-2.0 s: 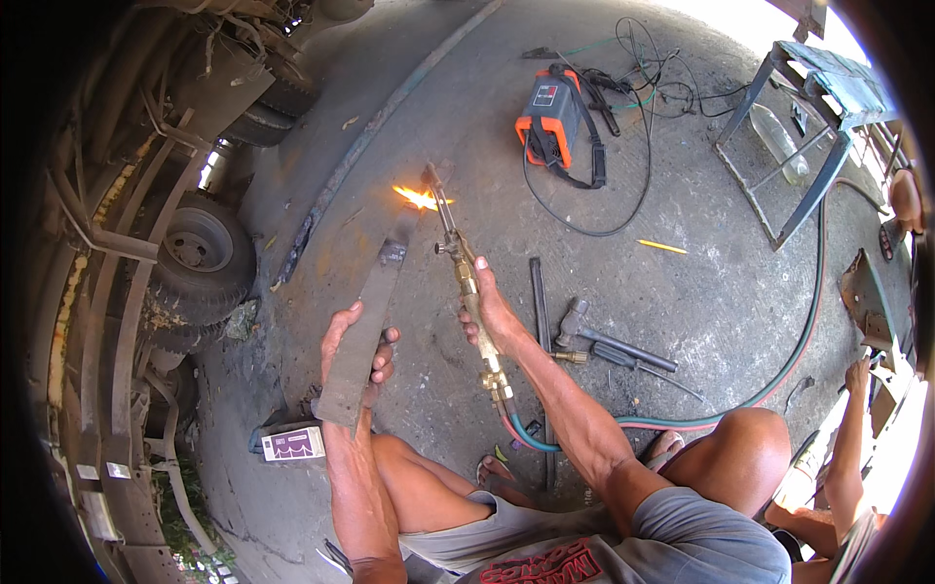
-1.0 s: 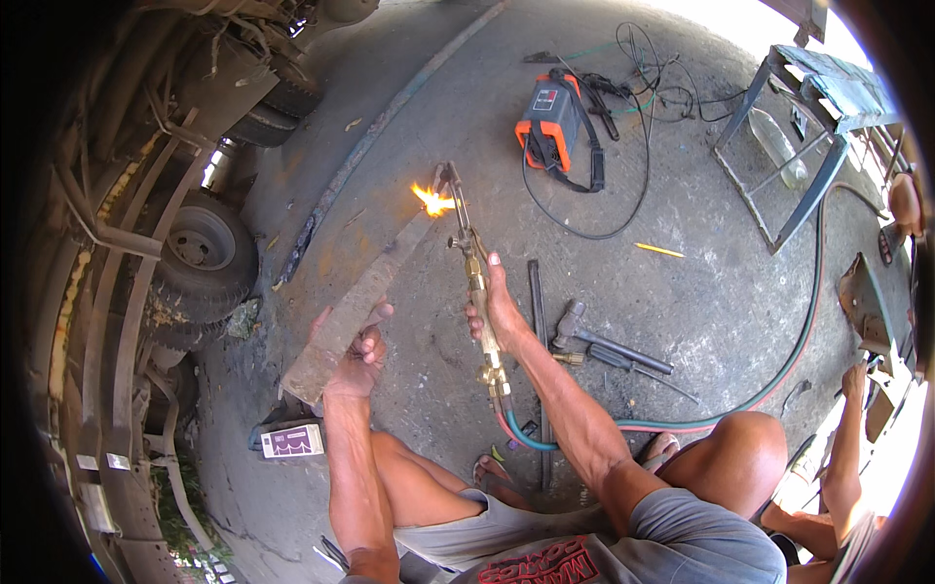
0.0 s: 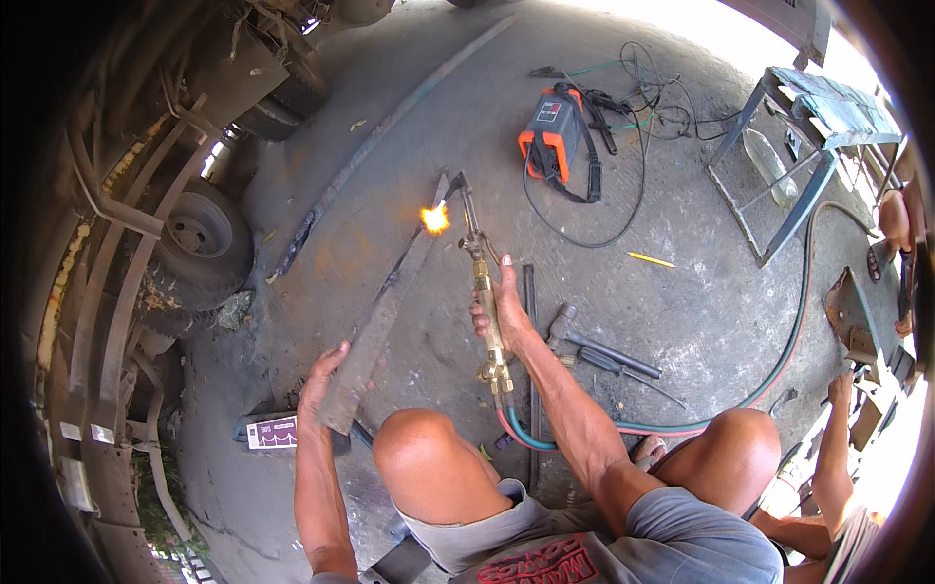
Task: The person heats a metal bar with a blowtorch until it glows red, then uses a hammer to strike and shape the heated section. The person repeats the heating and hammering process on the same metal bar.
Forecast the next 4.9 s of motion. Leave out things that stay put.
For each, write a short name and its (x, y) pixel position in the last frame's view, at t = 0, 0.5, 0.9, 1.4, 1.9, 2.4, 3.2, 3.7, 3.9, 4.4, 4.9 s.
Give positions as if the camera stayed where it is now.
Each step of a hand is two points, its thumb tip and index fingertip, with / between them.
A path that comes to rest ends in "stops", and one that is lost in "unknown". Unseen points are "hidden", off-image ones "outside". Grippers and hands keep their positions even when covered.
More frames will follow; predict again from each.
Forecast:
long flat metal bar: (392, 299) (432, 309) (379, 299) (380, 276) (363, 268) (352, 263) stops
left hand: (345, 345)/(366, 349) (435, 397)/(408, 396) (355, 349)/(342, 315) (349, 283)/(351, 261) (307, 277)/(322, 263) (284, 276)/(295, 270) (263, 281)/(276, 272) stops

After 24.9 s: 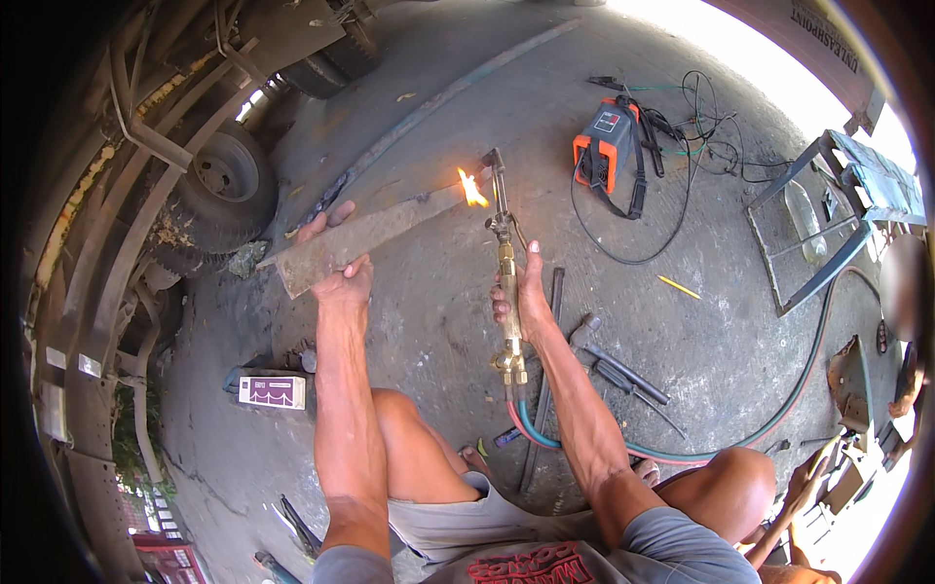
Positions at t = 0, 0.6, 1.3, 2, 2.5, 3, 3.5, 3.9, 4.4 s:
brass gas blowtorch: (507, 267) (503, 267) (497, 278) (494, 268) (493, 262) (487, 260) stops
long flat metal bar: (389, 222) (387, 228) (411, 296) (411, 273) (411, 257) stops
left hand: (311, 218)/(320, 216) (306, 228)/(327, 218) (400, 369)/(392, 347) (381, 360)/(363, 336) (380, 344)/(360, 319) stops
right hand: (539, 243)/(499, 281) (534, 248)/(496, 285) (524, 257)/(491, 294) (518, 250)/(486, 287) (513, 246)/(482, 281) (504, 244)/(475, 279) stops

